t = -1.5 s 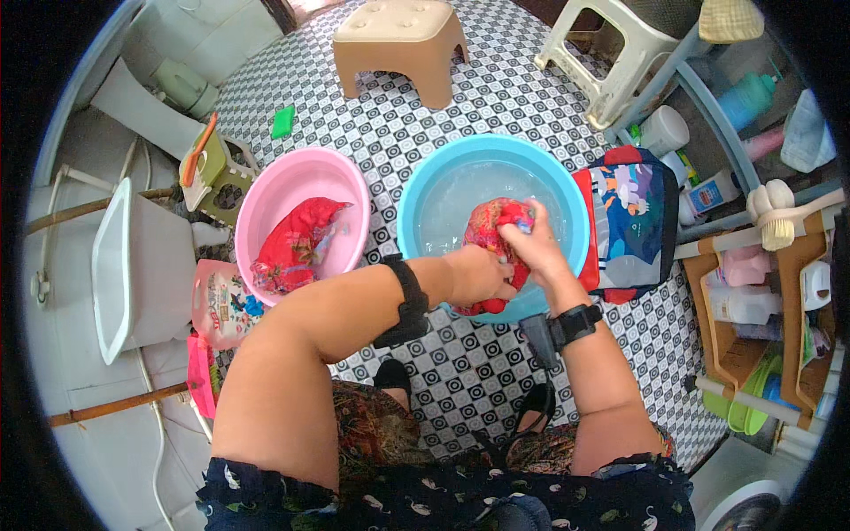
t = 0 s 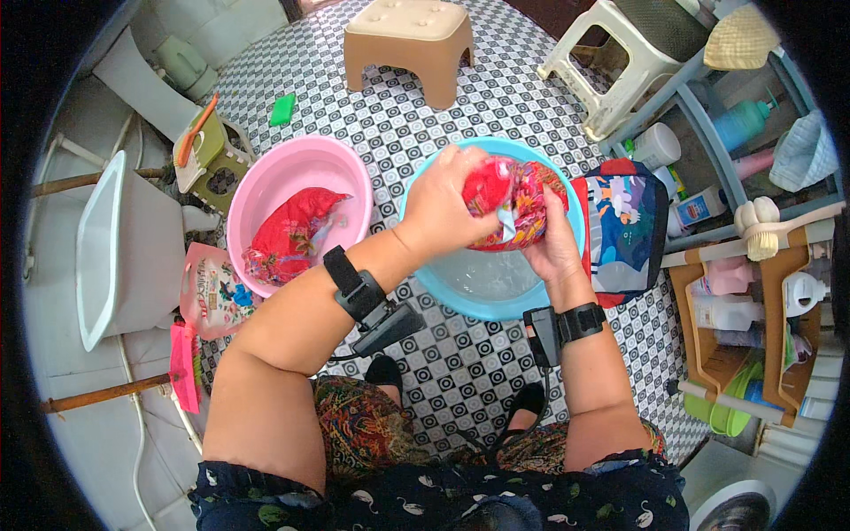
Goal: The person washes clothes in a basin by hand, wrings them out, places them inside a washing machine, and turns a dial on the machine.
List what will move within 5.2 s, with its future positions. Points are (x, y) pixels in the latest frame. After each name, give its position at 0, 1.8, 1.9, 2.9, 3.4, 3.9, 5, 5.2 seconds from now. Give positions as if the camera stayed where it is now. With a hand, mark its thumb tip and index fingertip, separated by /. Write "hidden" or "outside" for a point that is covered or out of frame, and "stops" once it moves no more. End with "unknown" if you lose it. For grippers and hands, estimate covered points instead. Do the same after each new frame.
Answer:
red patterned cloth with white padding and blue trim: (511, 203) (253, 198) (268, 202) (320, 249) (326, 246) (319, 230) (314, 255) (320, 263)
red patterned cloth with grey trim: (292, 235) (292, 235) (292, 235) (292, 235) (292, 235) (292, 235) (319, 191) (326, 192)
left hand: (489, 209)/(485, 165) (214, 177)/(214, 173) (233, 181)/(229, 179) (294, 259)/(296, 234) (307, 247)/(306, 236) (279, 243)/(279, 224) (319, 267)/(293, 227) (321, 269)/(303, 230)
right hand: (548, 183)/(519, 177) (334, 196)/(343, 176) (346, 204)/(356, 180) (334, 236)/(334, 218) (337, 233)/(339, 226) (345, 216)/(346, 197) (338, 248)/(324, 224) (341, 253)/(332, 233)

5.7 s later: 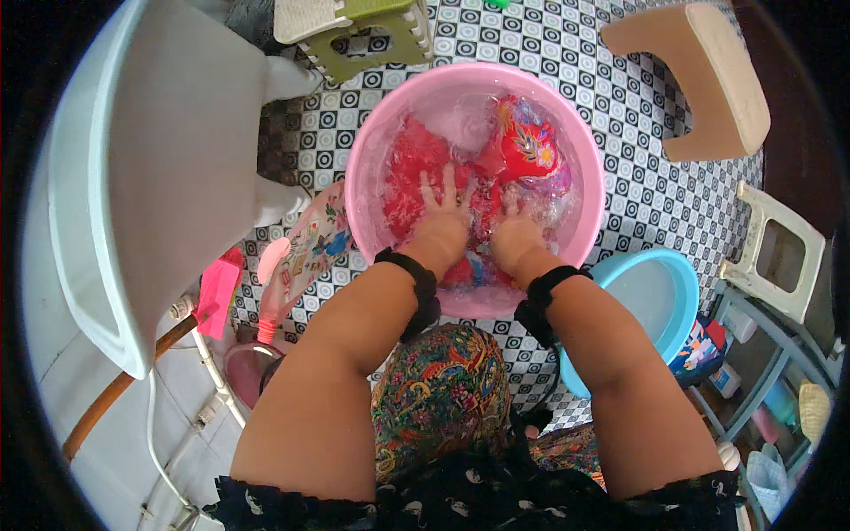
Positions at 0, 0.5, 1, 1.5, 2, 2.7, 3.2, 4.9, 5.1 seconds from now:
red patterned cloth with white padding and blue trim: (465, 232) (472, 221) (454, 256) (461, 254) (457, 233) (457, 219) (457, 230) stops
red patterned cloth with grey trim: (518, 149) (519, 126) (541, 191) (495, 164) (490, 147) (476, 150) (481, 127) (475, 157) (473, 159)
left hand: (457, 227)/(472, 183) (455, 220)/(466, 182) (445, 228)/(469, 209) (431, 278)/(448, 208) (453, 270)/(460, 210) (437, 241)/(450, 217) (429, 244)/(450, 202) (430, 246)/(459, 205) (442, 238)/(460, 207)
right hand: (495, 234)/(499, 221) (510, 225)/(506, 197) (591, 235)/(577, 212) (559, 236)/(542, 211) (505, 242)/(484, 206) (497, 217)/(487, 195) (529, 226)/(516, 207) (497, 255)/(481, 205) (491, 235)/(476, 208)

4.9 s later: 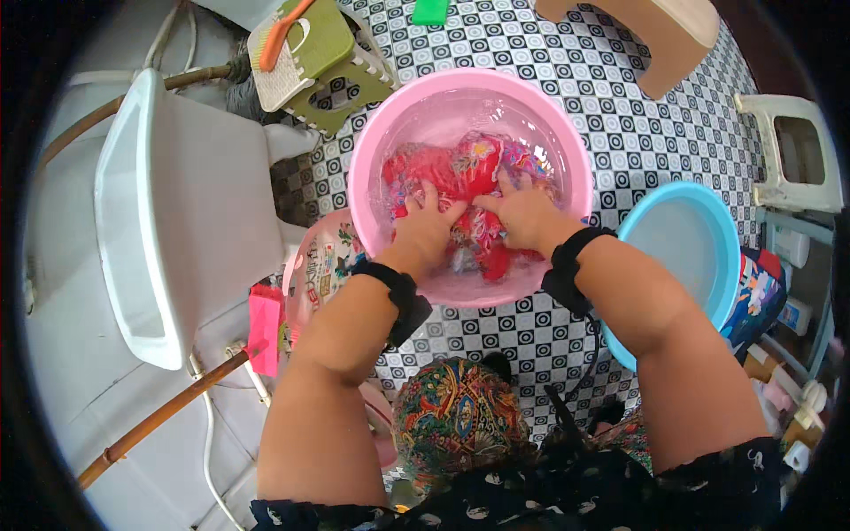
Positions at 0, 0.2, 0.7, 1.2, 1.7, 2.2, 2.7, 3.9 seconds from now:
red patterned cloth with white padding and blue trim: (458, 232) (463, 233) (464, 221) (440, 231) (521, 236) (702, 363) (767, 367) (794, 395)
red patterned cloth with grey trim: (478, 166) (476, 167) (486, 162) (539, 191) (706, 142) (710, 334) hidden hidden
left hand: (444, 250)/(461, 206) (454, 241)/(464, 208) (446, 237)/(466, 195) (407, 217)/(424, 180) (494, 234)/(506, 125) (693, 334)/(732, 262) (720, 452)/(738, 356) unknown
right hand: (509, 242)/(480, 200) (499, 226)/(479, 205) (509, 221)/(492, 200) (583, 184)/(575, 165) (804, 229)/(807, 184) (763, 373)/(781, 346) (758, 422)/(799, 369) (720, 446)/(654, 432)

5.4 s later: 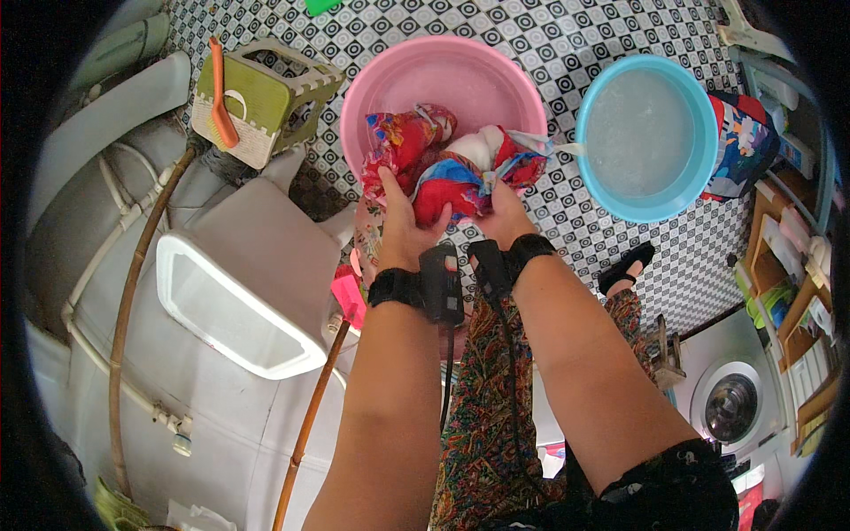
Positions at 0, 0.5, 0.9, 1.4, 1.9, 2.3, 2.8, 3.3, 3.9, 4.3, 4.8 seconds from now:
red patterned cloth with white padding and blue trim: (471, 175) (466, 209) (467, 216) (462, 260) (530, 236) (660, 249) (693, 243) (702, 254) (711, 263) (725, 268) (758, 287)
red patterned cloth with grey trim: (405, 143) (371, 128) stops
left hand: (381, 164)/(407, 171) (417, 215)/(431, 224) (465, 245)/(438, 224) (387, 300)/(409, 287) (473, 288)/(456, 213) (621, 285)/(653, 213) (676, 274)/(691, 233) (679, 281)/(685, 228) (679, 261)/(653, 218) (705, 228)/(692, 204) (764, 313)/(778, 299)
right hand: (483, 174)/(470, 173) (486, 209)/(483, 193) (487, 233)/(493, 201) (586, 193)/(543, 178) (624, 191)/(594, 169) (703, 212)/(682, 188) (714, 207)/(703, 199) (725, 239)/(715, 217) (739, 284)/(763, 269) (758, 282)/(758, 260) (764, 251)/(741, 229)

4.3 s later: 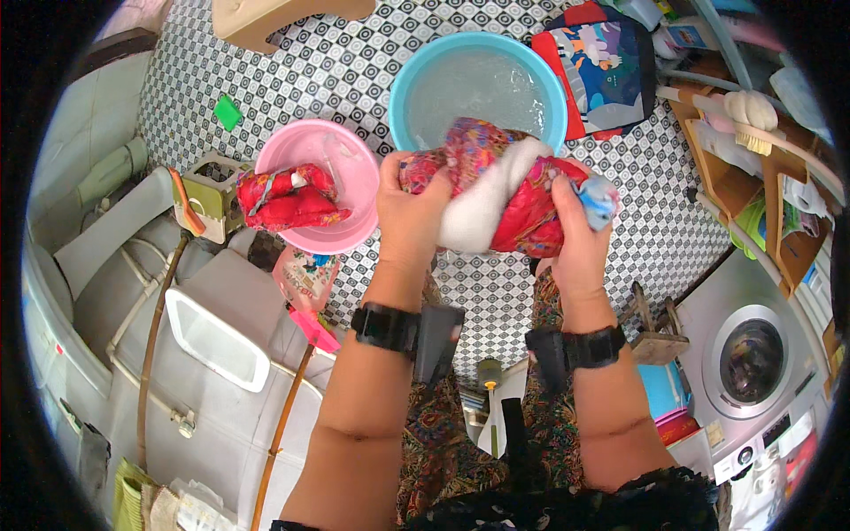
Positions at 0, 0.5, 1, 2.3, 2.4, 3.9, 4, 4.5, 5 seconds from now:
red patterned cloth with white padding and blue trim: (498, 192) (518, 187) (509, 232) (498, 237) (515, 241) (761, 372) (759, 366) (747, 389) (731, 400)
left hand: (447, 169)/(427, 157) (519, 212)/(494, 183) (509, 305)/(507, 278) (386, 186)/(414, 185) (383, 181)/(422, 184) (770, 352)/(759, 340) (765, 361)/(755, 338) (755, 377)/(763, 341) (742, 377)/(742, 360)
right hand: (556, 183)/(563, 159) (541, 143)/(501, 142) (505, 183)/(477, 178) (555, 255)/(568, 199) (564, 276)/(582, 213) (743, 390)/(738, 373) (745, 382)/(737, 358) (730, 398)/(730, 376) (715, 404)/(716, 395)

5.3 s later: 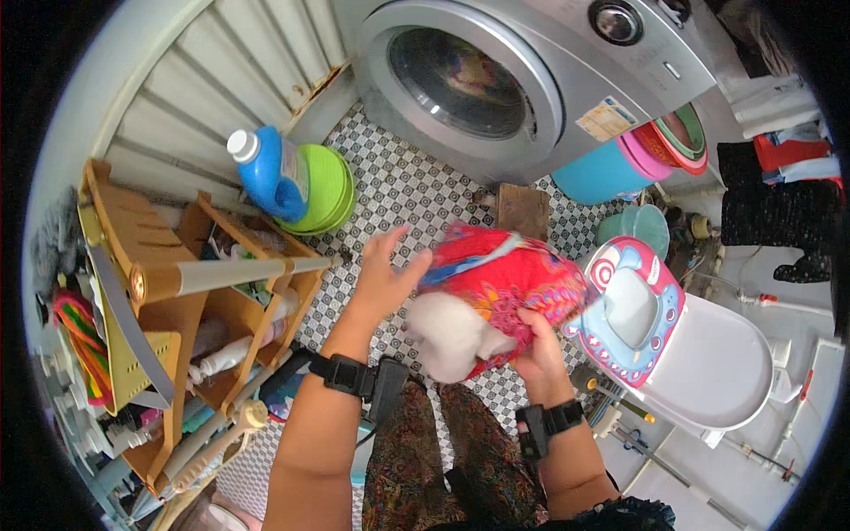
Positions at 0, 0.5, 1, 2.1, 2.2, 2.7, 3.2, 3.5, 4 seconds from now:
red patterned cloth with white padding and blue trim: (494, 299) (565, 315) (568, 287) (453, 131) (455, 116) (499, 69) (499, 69) (499, 69) hidden
round silver washing machine door: (458, 84) (458, 84) (455, 87) (340, 138) (340, 141) (336, 148) (354, 136) (359, 126) (359, 126)
left hand: (422, 259)/(406, 235) (512, 105)/(528, 58) (480, 96)/(521, 63) (294, 221)/(278, 169) (292, 228)/(276, 179) (287, 229)/(272, 183) (296, 212)/(290, 159) (326, 246)/(311, 186) (429, 528)/(427, 524)
right hand: (521, 310)/(508, 295) (570, 336)/(566, 323) (582, 306)/(570, 299) (476, 126)/(464, 129) (477, 106)/(461, 111) (481, 88)/(461, 92) (484, 177)/(478, 185) (471, 220)/(465, 224) (409, 335)/(410, 332)

